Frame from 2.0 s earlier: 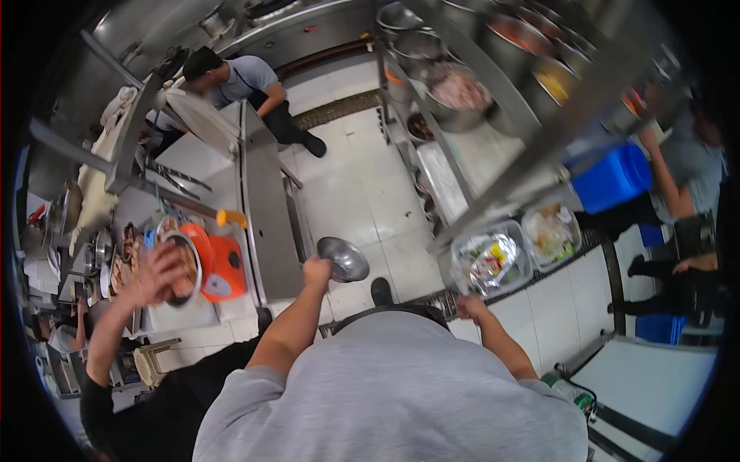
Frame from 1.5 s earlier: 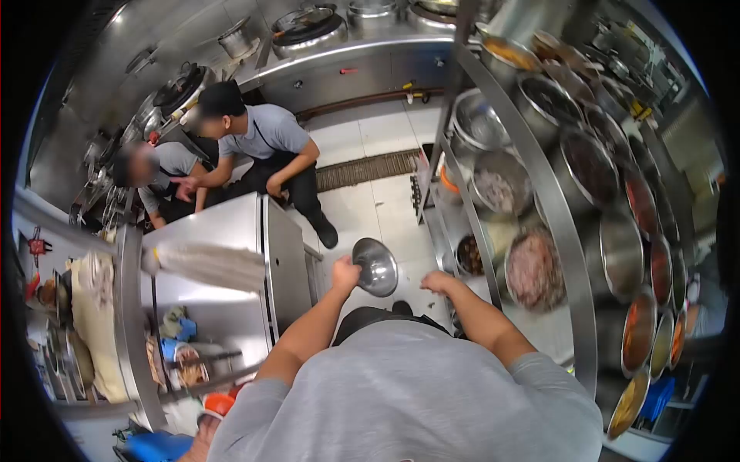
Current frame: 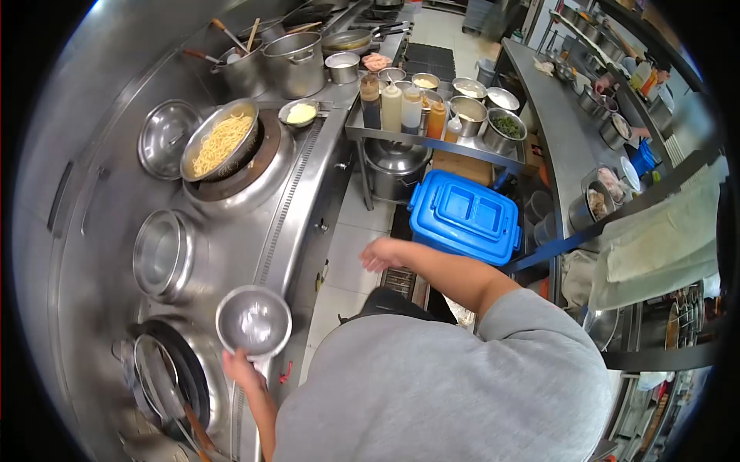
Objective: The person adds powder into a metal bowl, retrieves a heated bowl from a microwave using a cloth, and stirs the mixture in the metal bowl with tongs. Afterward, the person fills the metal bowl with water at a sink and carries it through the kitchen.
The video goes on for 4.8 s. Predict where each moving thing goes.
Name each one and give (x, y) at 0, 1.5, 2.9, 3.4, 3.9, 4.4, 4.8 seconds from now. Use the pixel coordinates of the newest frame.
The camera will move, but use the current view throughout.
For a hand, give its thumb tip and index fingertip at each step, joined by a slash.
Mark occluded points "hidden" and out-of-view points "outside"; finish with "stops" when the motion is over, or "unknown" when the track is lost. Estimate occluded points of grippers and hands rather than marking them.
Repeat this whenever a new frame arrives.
metal mixing bowl: (253, 322) (310, 95) (323, 78) (335, 70) (323, 75) (256, 157) (243, 275)
left hand: (246, 352)/(240, 349) (298, 100)/(294, 98) (313, 85)/(311, 84) (325, 77)/(323, 76) (313, 85)/(310, 84) (258, 176)/(251, 177) (263, 295)/(254, 298)
right hand: (361, 255)/(361, 258) (338, 77)/(335, 67) (341, 75)/(339, 74) (335, 57)/(335, 60) (328, 78)/(319, 80) (266, 161)/(263, 167) (253, 272)/(253, 276)

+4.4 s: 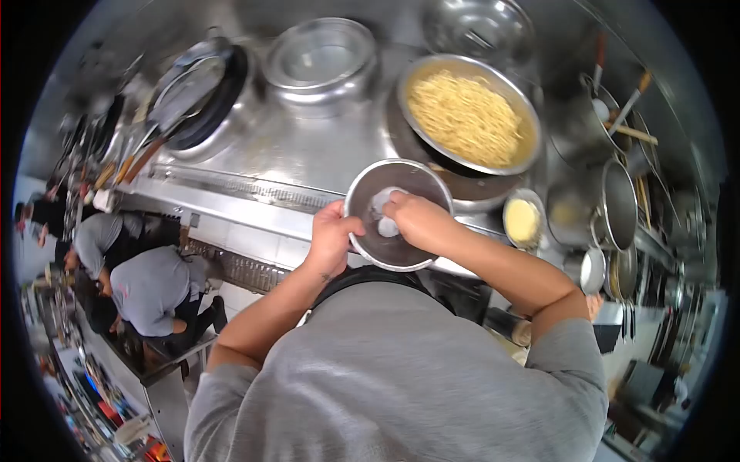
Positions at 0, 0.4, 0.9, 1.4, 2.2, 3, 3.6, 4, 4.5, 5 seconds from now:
metal mixing bowl: (398, 215) (245, 219) (233, 195) (257, 136) (239, 166) (165, 338) (166, 416) (182, 448) outside outside
left hand: (362, 226)/(357, 216) (227, 247)/(220, 239) (217, 219)/(211, 217) (242, 158)/(238, 155) (224, 191)/(219, 186) (175, 358)/(171, 359) (178, 424)/(178, 427) (193, 452)/(194, 455) outside outside
right hand: (403, 222)/(395, 218) (248, 231)/(245, 231) (240, 201)/(238, 200) (256, 102)/(251, 102) (304, 44)/(301, 41) (175, 344)/(174, 344) (174, 413)/(175, 414) (186, 441)/(188, 441) outside outside

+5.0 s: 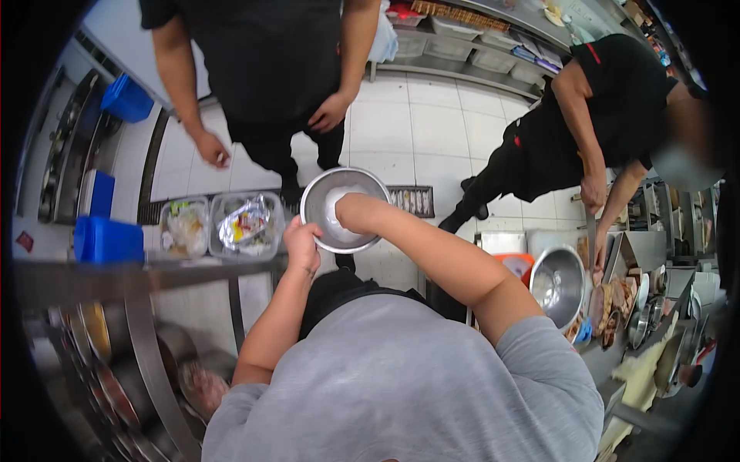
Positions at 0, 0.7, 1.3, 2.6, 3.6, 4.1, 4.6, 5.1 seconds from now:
metal mixing bowl: (346, 210) (435, 50) (464, 5) (537, 9) stops
small green cloth: hidden hidden (580, 45) (580, 45) (567, 30) (573, 19) outside outside
small pink cloth: hidden hidden hidden (572, 6) (564, 29) (562, 24) (505, 1) (505, 1)
left hand: (320, 227)/(317, 215) (413, 47)/(413, 41) outside (530, 2)/(530, 0) outside outside outside outside
right hand: (350, 221)/(349, 222) (442, 40)/(436, 40) outside (542, 6)/(538, 3) (563, 29)/(564, 26) (572, 12)/(570, 13) outside outside

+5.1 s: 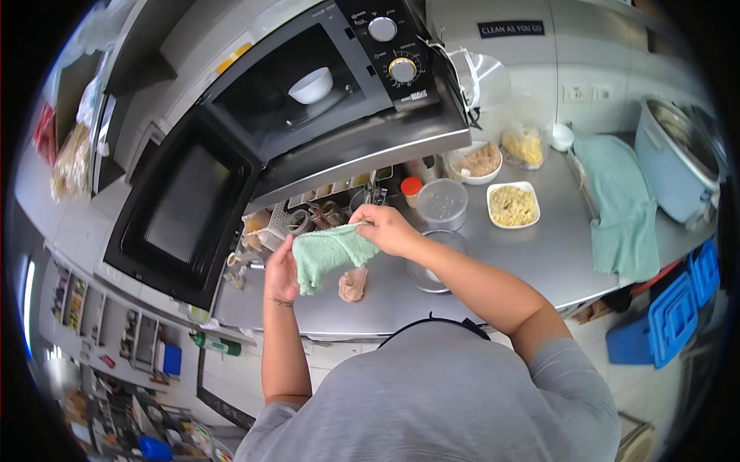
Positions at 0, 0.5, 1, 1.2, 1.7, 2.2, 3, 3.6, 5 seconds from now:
small green cloth: (330, 252) (410, 277) (314, 211) (270, 158) (284, 113) (285, 111) (259, 139) (254, 226) (388, 241)
small white bowl: (311, 85) (311, 85) (311, 85) (311, 85) (313, 85) (312, 85) (286, 110) (288, 186) (426, 253)
left hand: (306, 246)/(320, 241) (386, 293)/(398, 270) (271, 210)/(295, 182) (242, 146)/(259, 141) (285, 89)/(295, 97) (295, 84)/(294, 94) (263, 111)/(259, 120) (255, 187)/(253, 195) (420, 239)/(420, 238)
right hand: (360, 230)/(356, 225) (408, 226)/(406, 229) (432, 190)/(429, 195) (449, 191)/(443, 197) (469, 192)/(460, 201) (466, 196)/(458, 201) (456, 212)/(450, 217) (466, 237)/(459, 240) (490, 237)/(485, 234)

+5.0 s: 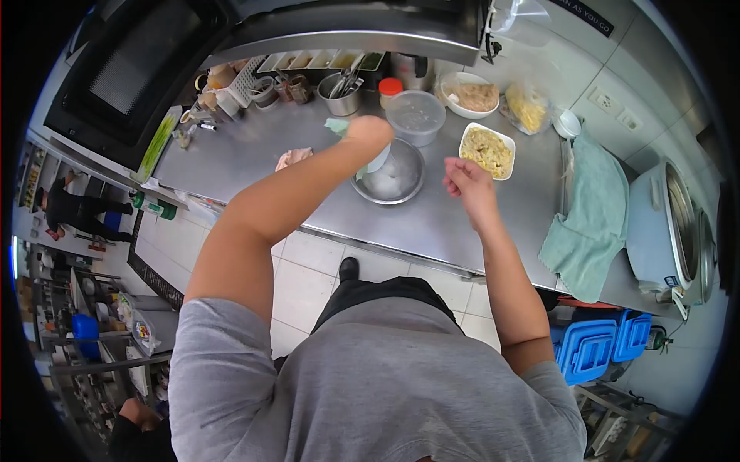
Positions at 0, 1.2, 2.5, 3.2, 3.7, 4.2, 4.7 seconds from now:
small green cloth: (340, 128) (286, 144) (315, 188) (355, 201) (358, 204) (324, 194) (355, 199)
small white bowl: (377, 156) (331, 131) stops
metal tongs: hidden (380, 102) (395, 183) (387, 182) (393, 177) (390, 185) (399, 183)
left hand: (376, 139)/(377, 138) (274, 128)/(282, 134) (310, 170)/(315, 171) (357, 180)/(357, 179) (359, 182)/(357, 182) (327, 173)/(331, 177) (363, 178)/(364, 179)
right hand: (450, 167)/(446, 162) (393, 105)/(398, 104) (405, 196)/(406, 190) (404, 194)/(403, 188) (399, 185)/(403, 185) (409, 191)/(409, 186) (417, 188)/(416, 182)

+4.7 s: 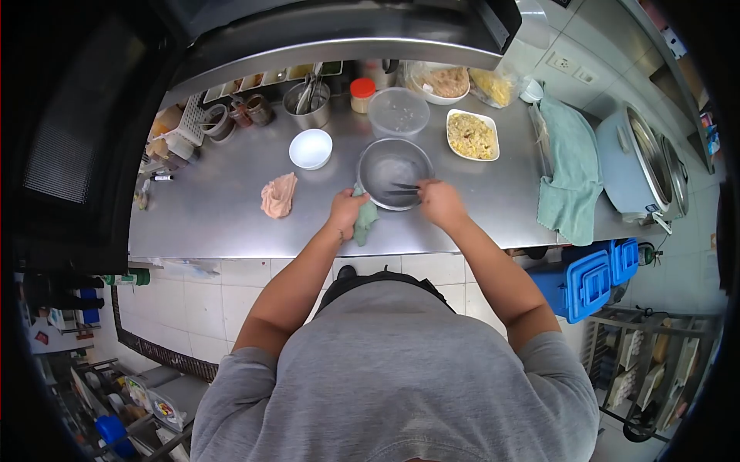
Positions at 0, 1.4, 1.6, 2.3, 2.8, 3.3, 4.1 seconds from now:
metal mixing bowl: (394, 174) (394, 174) (393, 172) (399, 173) (399, 182) (398, 190) (359, 215)
small green cloth: (364, 217) (343, 213) (363, 211) (373, 215) (375, 224) (376, 233) (342, 262)
metal tongs: (407, 189) (402, 183) (397, 184) (410, 179) (409, 197) (416, 202) (386, 211)
left hand: (368, 194)/(367, 193) (343, 189)/(344, 191) (366, 184)/(364, 187) (375, 188)/(368, 187) (375, 197)/(371, 195) (376, 206)/(370, 204) (338, 239)/(330, 232)
right hand: (428, 191)/(423, 185) (418, 184)/(418, 179) (417, 188)/(415, 184) (429, 187)/(427, 185) (425, 193)/(426, 193) (435, 199)/(434, 198) (400, 199)/(402, 200)

